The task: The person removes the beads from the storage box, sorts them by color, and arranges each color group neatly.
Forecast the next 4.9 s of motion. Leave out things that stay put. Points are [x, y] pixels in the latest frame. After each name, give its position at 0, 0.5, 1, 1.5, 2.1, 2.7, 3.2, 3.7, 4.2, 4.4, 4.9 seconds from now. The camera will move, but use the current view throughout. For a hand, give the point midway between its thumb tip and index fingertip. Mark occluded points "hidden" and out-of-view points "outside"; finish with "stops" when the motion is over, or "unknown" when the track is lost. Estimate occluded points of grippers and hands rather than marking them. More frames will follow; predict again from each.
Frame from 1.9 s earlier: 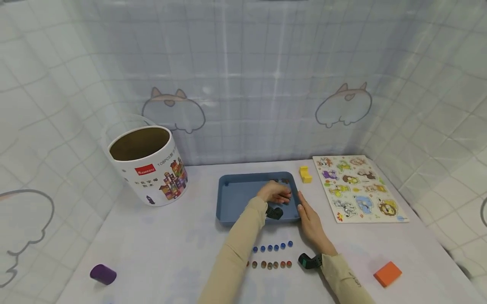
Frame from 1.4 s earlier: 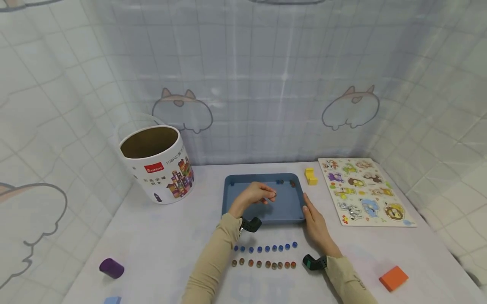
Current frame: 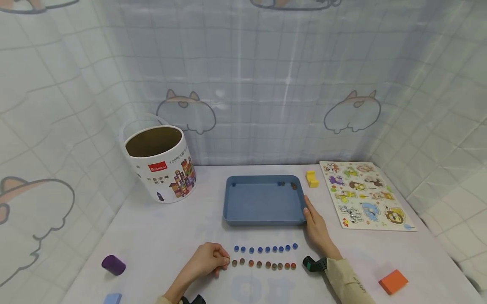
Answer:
reddish-brown glass bead: [294, 187] [294, 187] [294, 187] [297, 190] [288, 185] [252, 199] [224, 242] [225, 259] stops
left hand: [223, 264] [228, 242] [277, 191] [289, 188] [282, 186] [245, 202] [217, 247] [218, 261] [229, 227] [252, 198] [280, 186]

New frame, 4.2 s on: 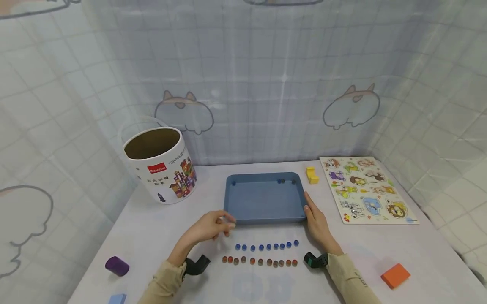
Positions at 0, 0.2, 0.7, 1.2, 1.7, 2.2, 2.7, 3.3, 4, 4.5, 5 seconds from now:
greenish-brown glass bead: [283, 182] [283, 182] [290, 185] [297, 188] [272, 178] [220, 219] [218, 258] [215, 249] stops
amber-red glass bead: [294, 182] [294, 182] [294, 182] [294, 182] [294, 182] [294, 182] [294, 182] [294, 182] [300, 216] [271, 197] [215, 221]
left hand: [229, 226] [252, 196] [280, 184] [293, 189] [265, 179] [214, 221] [213, 261] [245, 221] [296, 220] [267, 198] [209, 222]

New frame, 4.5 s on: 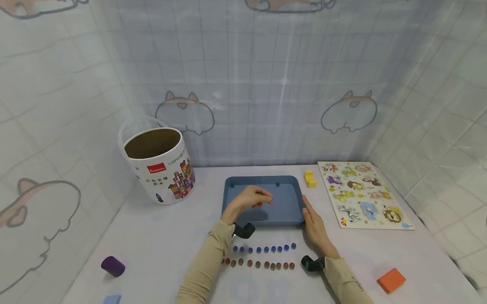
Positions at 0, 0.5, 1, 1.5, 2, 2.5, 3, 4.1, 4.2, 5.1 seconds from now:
greenish-brown glass bead: [213, 250] [213, 250] [213, 250] [213, 251] [214, 251] [211, 260] stops
amber-red glass bead: [271, 199] [214, 222] [218, 253] [217, 259] stops
blue glass bead: [277, 184] [277, 184] [277, 184] [277, 184] [277, 184] [277, 184] [277, 184] [278, 185] [282, 186] [295, 197]
left hand: [265, 200] [208, 223] [210, 256] [212, 263] [206, 255] [204, 267] [212, 230] [273, 186] [274, 188] [291, 197]

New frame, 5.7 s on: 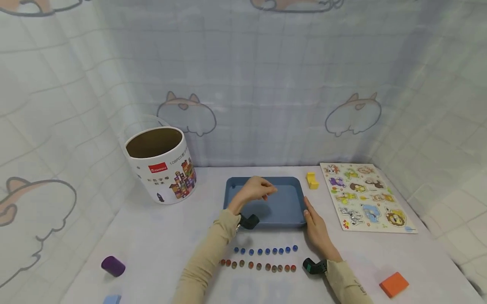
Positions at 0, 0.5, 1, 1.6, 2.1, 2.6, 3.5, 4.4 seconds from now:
blue glass bead: [275, 191] [230, 240] [230, 249] [224, 248] [224, 248] [224, 248] [224, 248] hidden
blue glass bead: [233, 186] [233, 186] [233, 186] [233, 186] hidden hidden hidden [274, 195]
left hand: [270, 193] [226, 243] [223, 253] [216, 241] [230, 187] [244, 184] unknown

